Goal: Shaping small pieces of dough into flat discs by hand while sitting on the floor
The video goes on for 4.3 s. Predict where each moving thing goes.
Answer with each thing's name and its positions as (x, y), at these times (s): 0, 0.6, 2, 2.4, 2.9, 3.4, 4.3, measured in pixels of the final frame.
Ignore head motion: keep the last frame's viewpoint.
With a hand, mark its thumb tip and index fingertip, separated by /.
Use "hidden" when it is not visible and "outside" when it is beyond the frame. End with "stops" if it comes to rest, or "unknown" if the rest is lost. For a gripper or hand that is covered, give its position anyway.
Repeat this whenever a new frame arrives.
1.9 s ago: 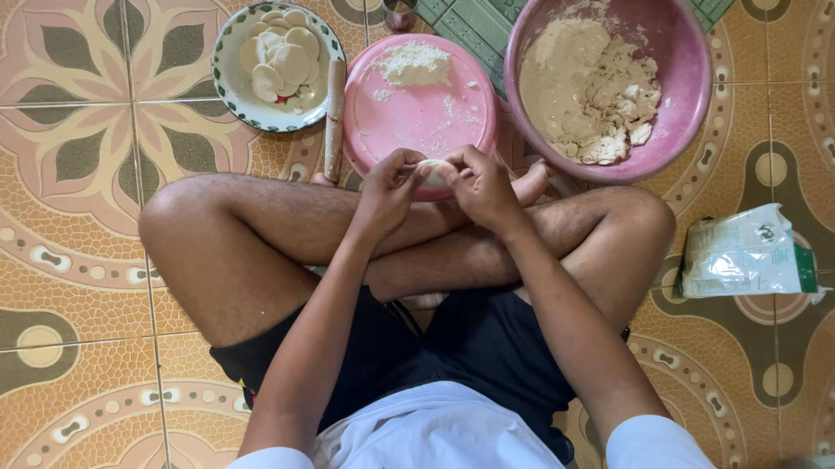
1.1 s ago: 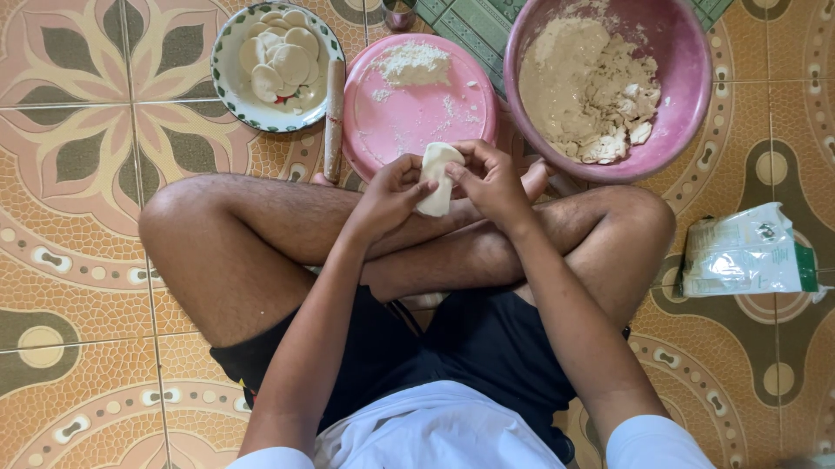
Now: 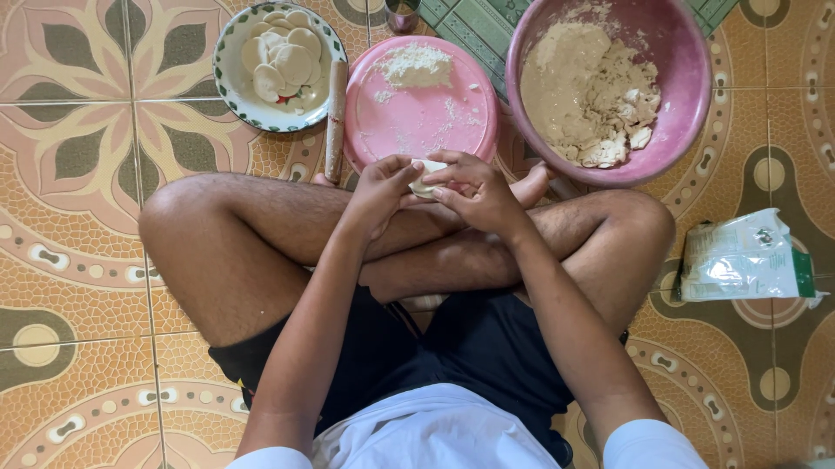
small white piece of dough: (429, 177) (435, 173) (436, 166) (438, 167) (437, 173) (440, 179) (448, 161)
left hand: (418, 164)/(418, 166) (434, 176)/(429, 153) (428, 165)/(434, 157) (434, 176)/(436, 163) (433, 173)/(434, 164) (430, 170)/(435, 168) (443, 182)/(441, 168)
right hand: (435, 195)/(424, 181) (440, 174)/(448, 173) (444, 166)/(446, 155) (432, 186)/(443, 164) (436, 175)/(438, 169) (450, 159)/(445, 160) (462, 150)/(461, 153)

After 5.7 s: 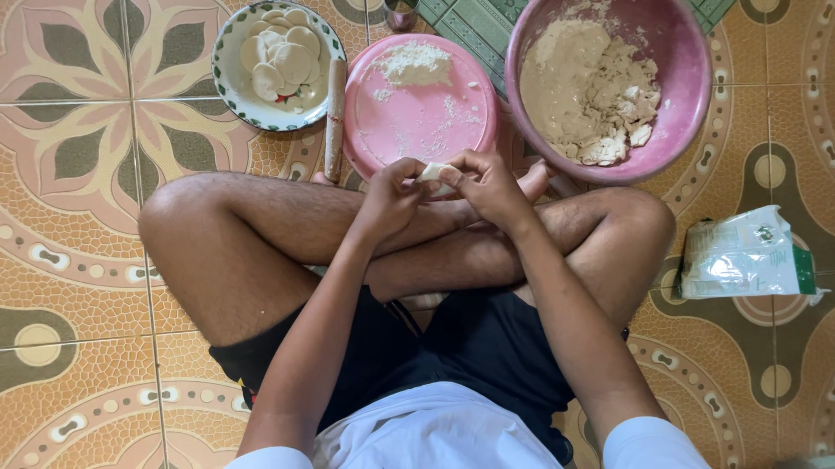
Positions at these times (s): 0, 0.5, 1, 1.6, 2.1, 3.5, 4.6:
left hand: (439, 187)/(438, 179) (434, 175)/(437, 173) (431, 172)/(432, 166) (429, 171)/(434, 168) (428, 171)/(427, 168) (410, 158)/(412, 151) (425, 167)/(424, 159)
right hand: (437, 174)/(437, 172) (439, 170)/(441, 168) (443, 166)/(447, 165) (445, 158)/(452, 157) (442, 167)/(445, 162) (443, 172)/(447, 153) (440, 163)/(442, 151)

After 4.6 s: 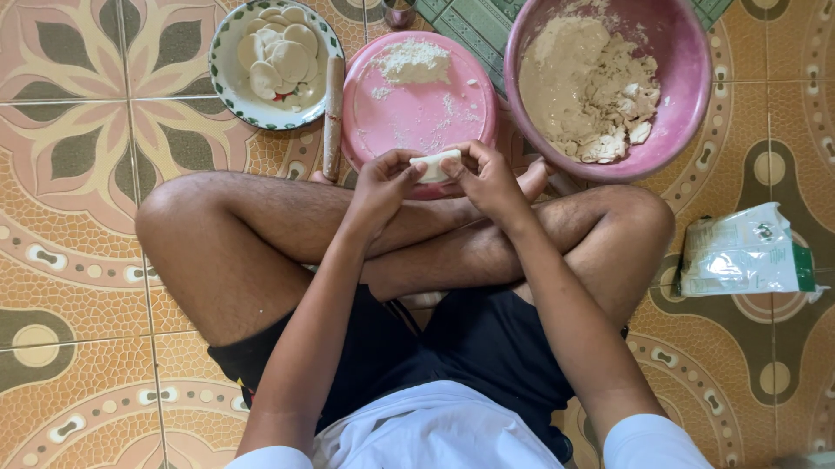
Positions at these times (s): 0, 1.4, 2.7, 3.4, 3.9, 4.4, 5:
left hand: (424, 164)/(422, 157) (442, 183)/(445, 175) (411, 148)/(424, 166) (430, 169)/(430, 151) (432, 173)/(431, 161) stops
right hand: (439, 160)/(441, 149) (439, 165)/(439, 160) (436, 177)/(434, 187) (428, 174)/(426, 163) (431, 172)/(431, 163) (437, 171)/(438, 175) (434, 169)/(439, 155)

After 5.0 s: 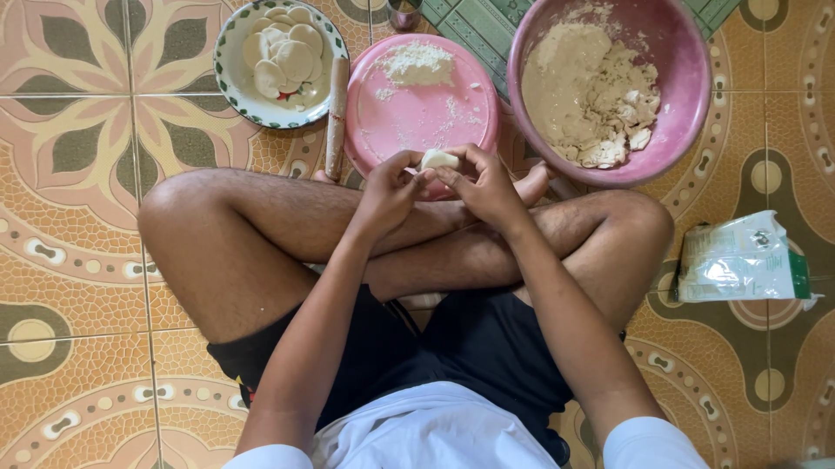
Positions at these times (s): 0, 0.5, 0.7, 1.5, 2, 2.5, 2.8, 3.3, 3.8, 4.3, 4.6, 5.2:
right hand: (434, 169)/(439, 155) (435, 170)/(437, 164) (434, 172)/(437, 166) (453, 154)/(443, 162) (448, 155)/(438, 161) (438, 168)/(431, 157) (440, 170)/(435, 170) (439, 170)/(438, 166) (442, 162)/(441, 160) (436, 172)/(438, 168) (433, 176)/(436, 172) (446, 165)/(445, 170)

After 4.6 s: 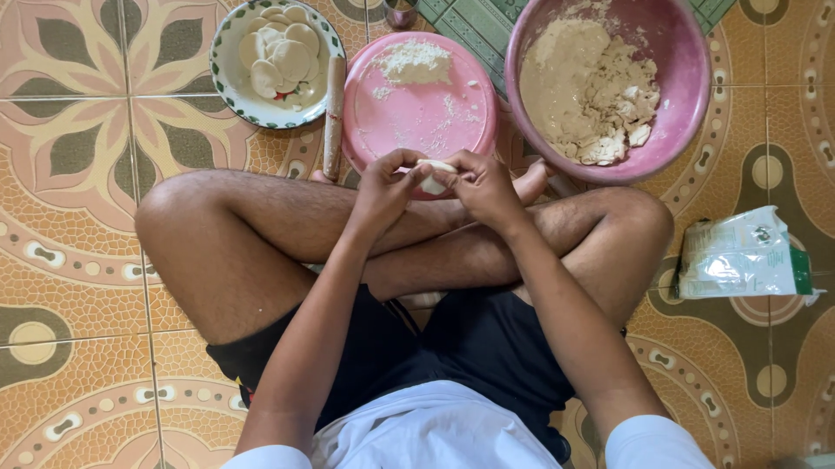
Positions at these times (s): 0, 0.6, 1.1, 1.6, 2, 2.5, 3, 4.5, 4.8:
left hand: (427, 170)/(425, 162) (445, 180)/(436, 157) (441, 184)/(436, 164) (439, 186)/(437, 167) (439, 181)/(438, 163) (441, 176)/(434, 154) (440, 180)/(434, 155) (431, 174)/(433, 171) (428, 168)/(431, 171)
right hand: (433, 176)/(435, 172) (446, 165)/(445, 170) (441, 166)/(446, 168) (438, 164)/(438, 159) (439, 171)/(442, 167) (440, 171)/(443, 169) (446, 166)/(447, 163) (433, 177)/(438, 176) (436, 175)/(437, 156)

